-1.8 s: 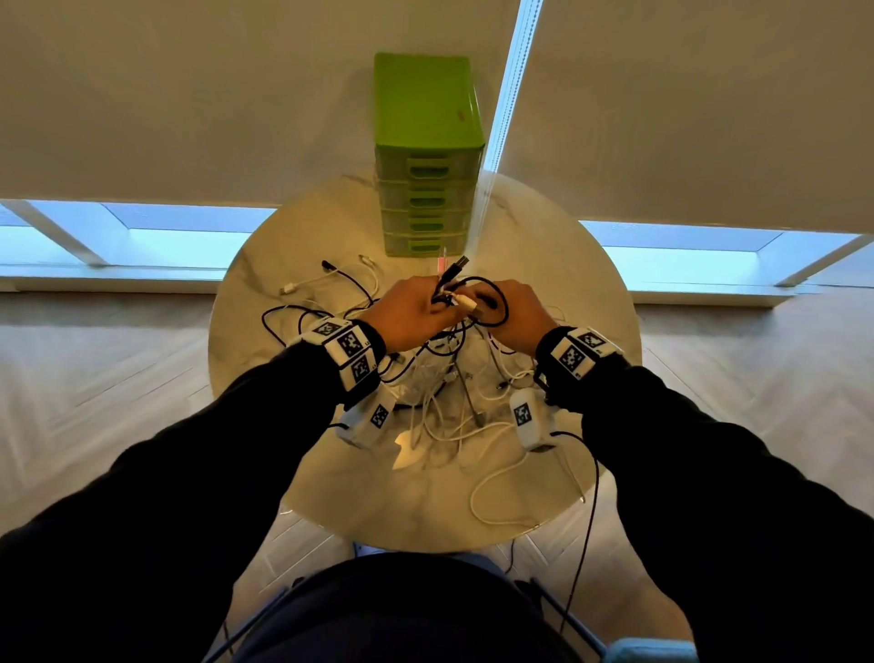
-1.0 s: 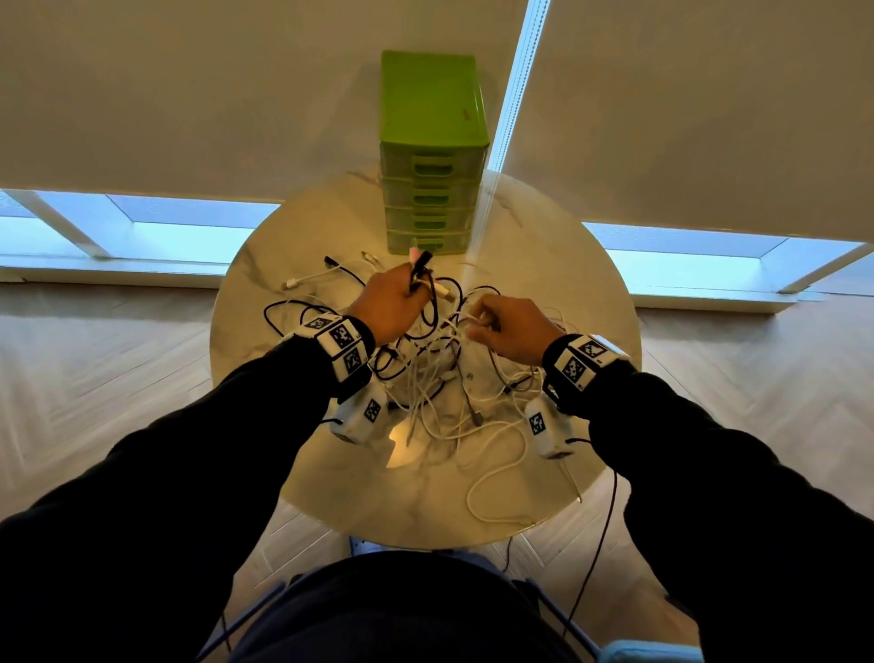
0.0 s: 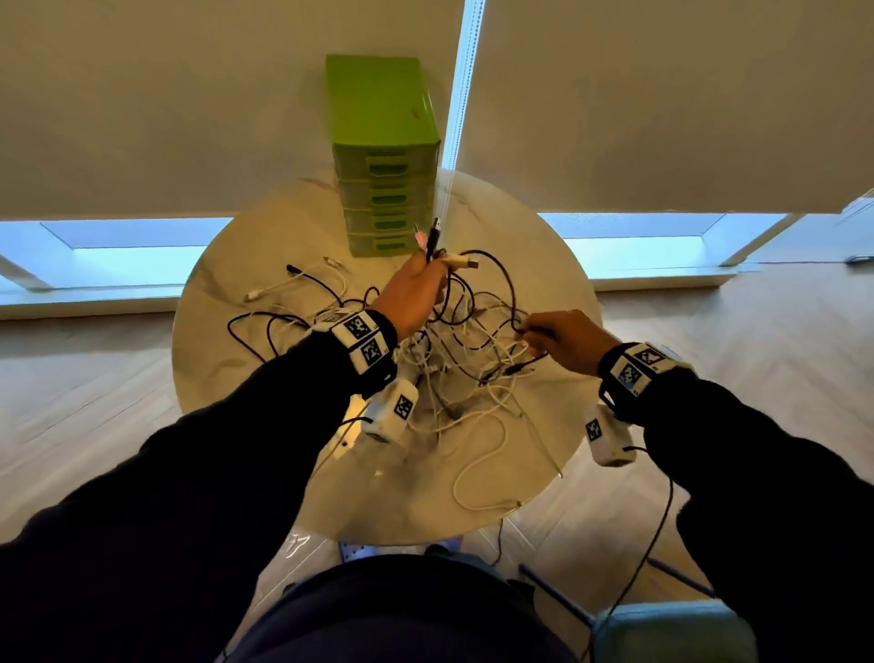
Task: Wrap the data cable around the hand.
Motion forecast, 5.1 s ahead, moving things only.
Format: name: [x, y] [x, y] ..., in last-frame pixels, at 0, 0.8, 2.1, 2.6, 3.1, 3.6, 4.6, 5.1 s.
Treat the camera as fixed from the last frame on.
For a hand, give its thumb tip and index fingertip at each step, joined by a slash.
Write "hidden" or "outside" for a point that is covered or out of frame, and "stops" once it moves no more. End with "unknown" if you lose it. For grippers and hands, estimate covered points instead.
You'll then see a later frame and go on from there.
bunch of black, white and pink data cables: [453, 284] [476, 304] [515, 323] [461, 320] [474, 326] [502, 337] [416, 284] [494, 343]
left hand: [445, 258]/[453, 269] [465, 271]/[472, 265] [521, 307]/[533, 323] [458, 279]/[471, 296] [483, 282]/[478, 309] [519, 285]/[505, 318] [401, 195]/[407, 234] [497, 366]/[514, 325]
right hand: [530, 333]/[519, 337] [547, 303]/[543, 322] [539, 422]/[546, 365] [561, 375]/[562, 399] [561, 372]/[584, 372] [458, 408]/[470, 422] [490, 416]/[522, 437] [491, 367]/[514, 390]

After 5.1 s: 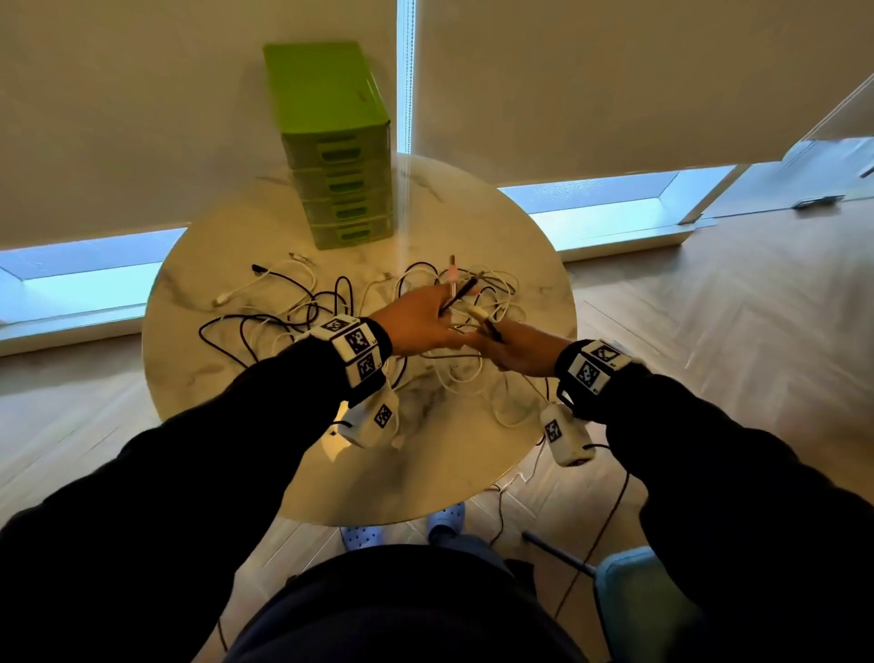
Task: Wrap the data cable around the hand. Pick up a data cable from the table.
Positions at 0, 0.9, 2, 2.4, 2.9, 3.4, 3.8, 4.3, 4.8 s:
bunch of black, white and pink data cables: [464, 312] [429, 262] [455, 269] [398, 230] [389, 224] [416, 225] [470, 286] [511, 302] [563, 300]
left hand: [469, 332]/[481, 292] [429, 271]/[419, 259] [480, 293]/[445, 264] [398, 221]/[390, 205] [386, 220]/[382, 207] [433, 222]/[418, 207] [480, 320]/[469, 285] [504, 317]/[488, 312] [580, 297]/[581, 299]
right hand: [465, 336]/[489, 356] [484, 322]/[502, 347] [466, 330]/[464, 339] [500, 383]/[519, 387] [501, 316]/[513, 337] [519, 313]/[536, 343] [484, 301]/[496, 321] [523, 332]/[533, 323] [655, 429]/[656, 404]

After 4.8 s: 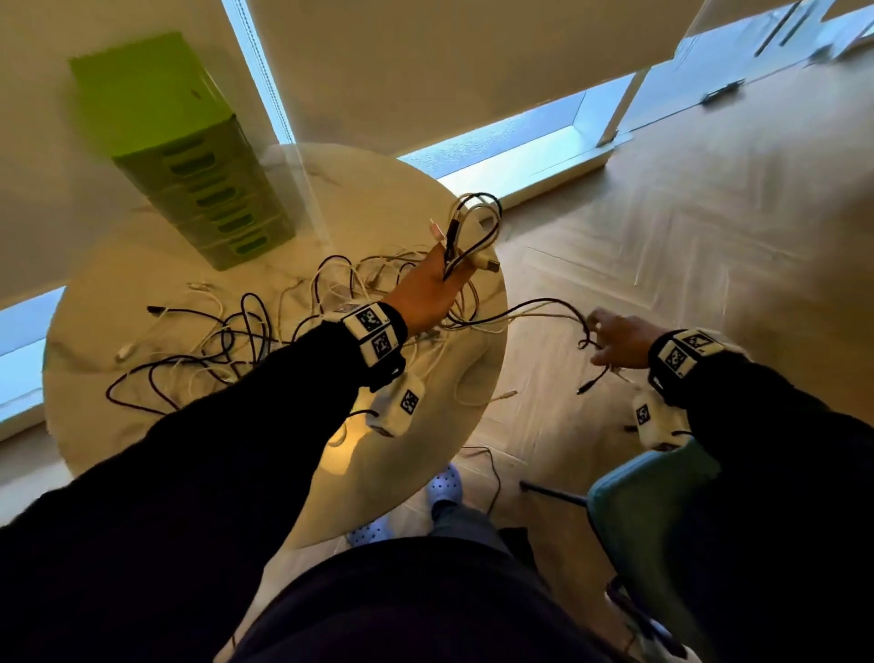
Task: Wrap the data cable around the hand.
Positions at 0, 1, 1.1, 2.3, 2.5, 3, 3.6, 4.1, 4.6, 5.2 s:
bunch of black, white and pink data cables: [468, 260] [554, 228] [554, 229] [466, 197] [448, 204] [450, 272] [347, 331] [339, 349] [350, 350] [346, 314]
white data cable: hidden hidden hidden hidden hidden hidden hidden hidden [426, 319] [363, 266]
left hand: [474, 254]/[480, 255] [570, 248]/[539, 220] [552, 240]/[530, 228] [426, 120]/[448, 162] [400, 126]/[425, 167] [443, 190]/[436, 240] [339, 246]/[335, 296] [328, 265]/[327, 316] [344, 286]/[353, 323] [365, 267]/[373, 274]
right hand: [591, 361]/[588, 336] [595, 292]/[601, 315] [611, 300]/[618, 317] [549, 283]/[560, 282] [544, 333]/[550, 317] [507, 338]/[530, 347] [466, 394]/[450, 392] [463, 405]/[451, 401] [442, 319]/[437, 322] [366, 287]/[362, 302]

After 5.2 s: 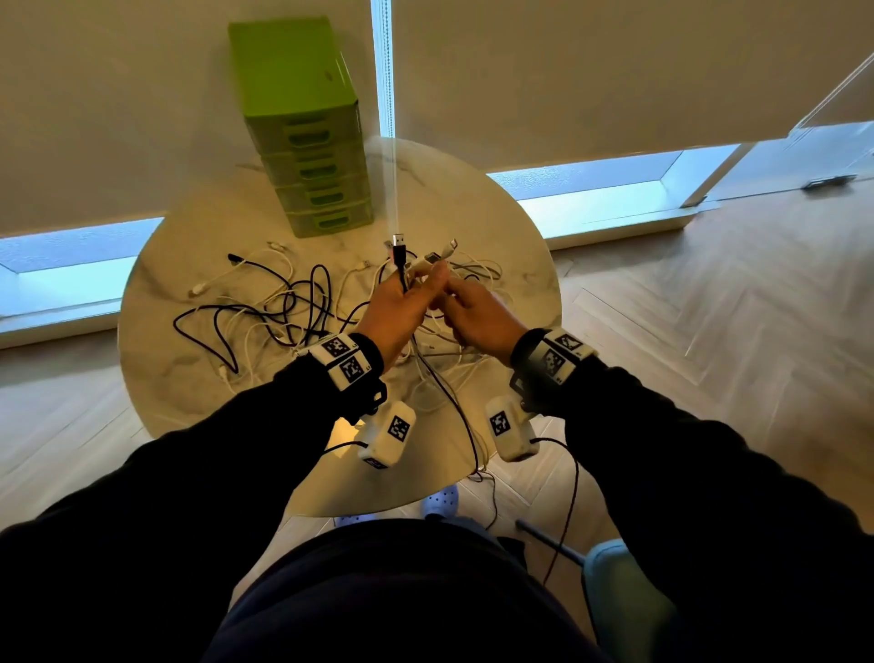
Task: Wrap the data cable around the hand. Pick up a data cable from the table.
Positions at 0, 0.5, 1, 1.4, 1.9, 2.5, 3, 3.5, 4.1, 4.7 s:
bunch of black, white and pink data cables: [412, 308] [399, 296] [392, 287] [316, 236] [342, 265] [297, 233] [221, 180] [307, 236] [226, 193] [142, 178]
white data cable: [440, 267] [414, 288] [411, 280] [395, 298] [376, 260] [342, 273] [343, 226] [326, 216] [304, 239] [280, 246]
left hand: [443, 268]/[447, 276] [410, 232]/[408, 277] [371, 218]/[388, 265] [309, 150]/[324, 193] [346, 207]/[376, 258] [281, 173]/[292, 206] [204, 100]/[216, 149] [306, 189]/[337, 228] [209, 128]/[232, 155] [108, 92]/[146, 131]
right hand: [437, 287]/[428, 300] [413, 314]/[413, 319] [410, 298]/[410, 309] [458, 339]/[466, 357] [381, 246]/[385, 267] [365, 290]/[382, 314] [417, 242]/[431, 265] [328, 220]/[322, 236] [365, 290]/[377, 313] [395, 289]/[407, 305]

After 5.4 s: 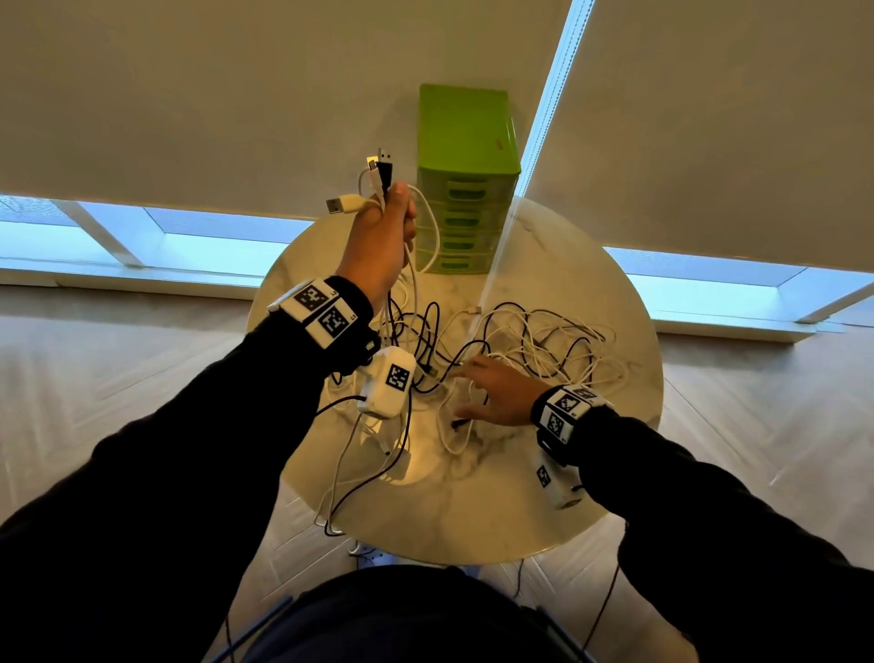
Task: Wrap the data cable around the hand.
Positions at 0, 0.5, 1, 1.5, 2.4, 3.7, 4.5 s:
bunch of black, white and pink data cables: [393, 239] [383, 229] [565, 295] [621, 326] [630, 322] [572, 283] [485, 304]
white data cable: [417, 294] [442, 293] [614, 312] [666, 413] [691, 351] hidden hidden
left hand: [397, 181]/[414, 216] [387, 171]/[409, 202] [599, 240]/[603, 272] [648, 274]/[661, 266] [655, 260]/[647, 302] [621, 215]/[593, 226] [517, 268]/[512, 258]
right hand: [454, 411]/[448, 370] [471, 349]/[473, 354] [603, 335]/[597, 355] [699, 468]/[696, 477] [697, 372]/[689, 386] [600, 421]/[606, 402] [555, 396]/[547, 409]

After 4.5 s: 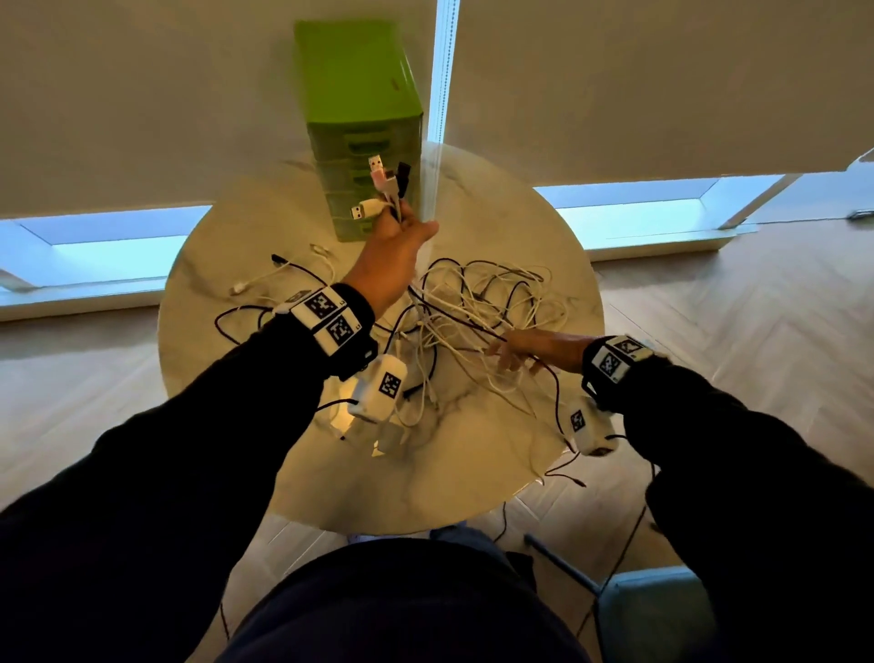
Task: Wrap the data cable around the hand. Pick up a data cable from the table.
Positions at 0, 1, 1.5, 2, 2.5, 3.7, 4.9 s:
bunch of black, white and pink data cables: [407, 267] [423, 317] [431, 299] [418, 292] [402, 284] [266, 216] [257, 184]
grey data cable: [478, 351] [493, 352] [490, 259] [440, 255] [440, 238] [384, 274] [377, 235]
left hand: [431, 222]/[424, 212] [422, 250]/[419, 292] [468, 296]/[462, 272] [451, 265]/[455, 268] [435, 251]/[414, 263] [220, 134]/[287, 164] [226, 102]/[249, 157]
right hand: [495, 349]/[492, 362] [504, 360]/[502, 356] [469, 262]/[475, 263] [441, 308]/[426, 296] [448, 251]/[454, 283] [469, 298]/[482, 315] [451, 282]/[461, 300]

